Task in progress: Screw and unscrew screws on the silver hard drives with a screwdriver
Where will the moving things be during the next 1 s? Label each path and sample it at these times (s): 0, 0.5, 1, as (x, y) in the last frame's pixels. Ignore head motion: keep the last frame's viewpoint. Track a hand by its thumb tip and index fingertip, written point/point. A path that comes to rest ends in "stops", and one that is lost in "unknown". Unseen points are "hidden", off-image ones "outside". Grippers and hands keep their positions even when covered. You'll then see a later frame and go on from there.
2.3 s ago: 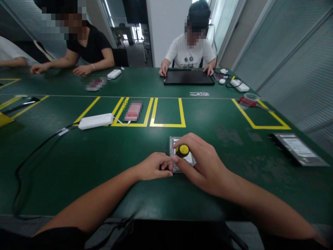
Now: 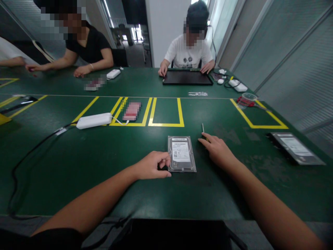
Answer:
left hand: (171, 176)/(167, 168) (175, 174)/(181, 167) (177, 175)/(184, 167)
right hand: (210, 146)/(199, 139) (223, 143)/(219, 135) (267, 147)/(258, 140)

